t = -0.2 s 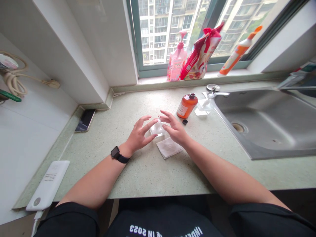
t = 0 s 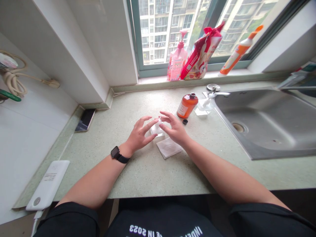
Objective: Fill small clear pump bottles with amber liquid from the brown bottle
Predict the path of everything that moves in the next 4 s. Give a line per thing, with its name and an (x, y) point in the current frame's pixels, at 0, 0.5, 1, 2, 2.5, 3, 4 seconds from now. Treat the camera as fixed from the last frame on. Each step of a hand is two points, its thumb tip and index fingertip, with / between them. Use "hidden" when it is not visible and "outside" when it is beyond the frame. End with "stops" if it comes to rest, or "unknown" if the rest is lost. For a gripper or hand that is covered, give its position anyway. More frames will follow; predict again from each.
right hand: (159, 125)/(159, 113) (160, 124)/(156, 112) (161, 128)/(158, 113) (162, 126)/(162, 114) (168, 131)/(163, 113) stops

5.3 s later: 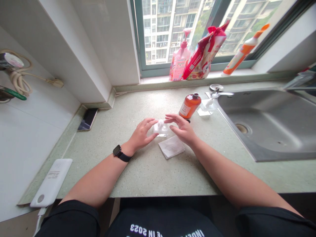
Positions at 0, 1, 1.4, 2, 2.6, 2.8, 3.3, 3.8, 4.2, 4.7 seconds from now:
clear square pump bottle: (160, 129) (160, 128) (159, 129) (159, 128) (161, 127) (171, 123) (216, 116) (217, 118) (215, 118) (214, 120)
left hand: (158, 134)/(160, 122) (158, 134)/(156, 118) (158, 134)/(156, 118) (159, 134)/(156, 118) (159, 135)/(155, 117) (156, 132)/(153, 117) (153, 128)/(153, 118) (153, 129)/(154, 122) (154, 130)/(156, 124) (155, 131)/(156, 125)
right hand: (169, 127)/(165, 117) (161, 125)/(158, 122) (160, 125)/(157, 121) (160, 126)/(159, 123) (159, 125)/(159, 121) (170, 120)/(170, 116) (217, 114)/(214, 111) (218, 113)/(216, 112) (218, 115)/(215, 111) (235, 104)/(244, 87)

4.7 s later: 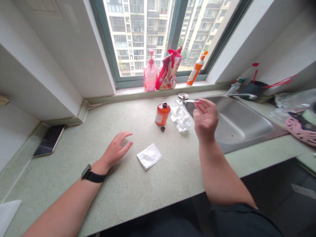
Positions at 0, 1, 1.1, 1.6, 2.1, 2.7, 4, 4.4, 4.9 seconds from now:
amber brown bottle: (162, 115) (141, 128) (136, 133) (131, 135) stops
small black screw cap: (162, 128) (162, 128) (162, 128) (162, 128) (162, 128) (152, 127) (145, 135) stops
left hand: (132, 143)/(133, 136) (135, 146)/(131, 129) (136, 148)/(131, 129) (135, 144)/(129, 130) (135, 144)/(129, 129) (135, 146)/(131, 130) (131, 143)/(130, 129) stops
right hand: (193, 111)/(197, 97) (142, 134)/(148, 113) (137, 141)/(142, 117) (156, 131)/(152, 122) (162, 130)/(158, 126) (151, 128)/(155, 126) (147, 137)/(143, 135) (146, 138)/(145, 135) (148, 138)/(144, 131)

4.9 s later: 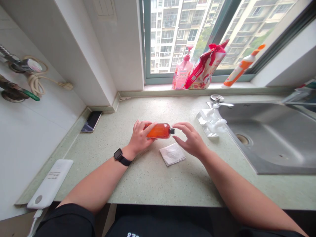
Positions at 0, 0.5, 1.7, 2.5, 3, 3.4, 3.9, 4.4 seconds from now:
amber brown bottle: (158, 131) (158, 131) (187, 120) (198, 120) stops
small black screw cap: (172, 131) (172, 131) (200, 119) (208, 112) stops
left hand: (155, 138)/(157, 124) (155, 138)/(157, 124) (154, 135)/(155, 123) (154, 134)/(156, 125) (154, 134)/(156, 126) (157, 137)/(150, 143) stops
right hand: (174, 135)/(172, 128) (174, 136)/(172, 127) (197, 122)/(200, 117) (207, 115)/(209, 109) (197, 124)/(194, 116) (173, 134)/(174, 139) (173, 135)/(176, 140) (173, 137)/(173, 140)

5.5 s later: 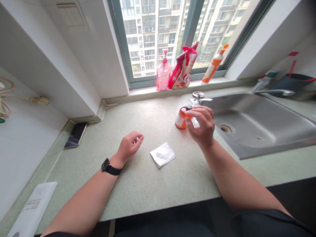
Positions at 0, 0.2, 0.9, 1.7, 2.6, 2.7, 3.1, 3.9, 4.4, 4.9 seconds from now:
amber brown bottle: (182, 118) (182, 118) (179, 120) (151, 139) (150, 135) stops
small black screw cap: (189, 108) (189, 108) (184, 117) (162, 136) (163, 132) stops
left hand: (142, 138)/(143, 141) (143, 138)/(143, 141) (143, 138)/(144, 140) (150, 148)/(148, 132) (146, 143)/(144, 131) stops
right hand: (186, 118)/(183, 115) (187, 115)/(188, 104) (183, 119)/(180, 115) (161, 138)/(160, 133) (162, 134)/(162, 132) (162, 134)/(162, 132) (163, 134)/(163, 126) (163, 134)/(161, 126) (165, 133)/(159, 131) (164, 133)/(159, 131)

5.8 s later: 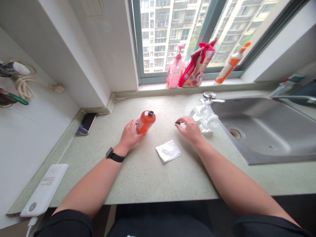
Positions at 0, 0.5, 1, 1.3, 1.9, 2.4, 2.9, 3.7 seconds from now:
clear square pump bottle: (207, 125) (207, 125) (207, 125) (209, 124) (195, 127) (157, 135) (151, 137) (154, 136)
amber brown bottle: (145, 122) (136, 120) (134, 121) stops
left hand: (146, 131)/(141, 121) (139, 129)/(134, 121) (127, 117)/(121, 109) (133, 129)/(125, 114) (153, 142)/(155, 132) (160, 147)/(155, 125) (159, 146)/(155, 129) (157, 145)/(153, 128)
right hand: (176, 124)/(176, 124) (176, 123)/(174, 118) (213, 110)/(224, 98) (207, 121)/(212, 117) (191, 121)/(197, 122) (154, 133)/(162, 131) (153, 134)/(160, 133) (156, 134)/(155, 127)

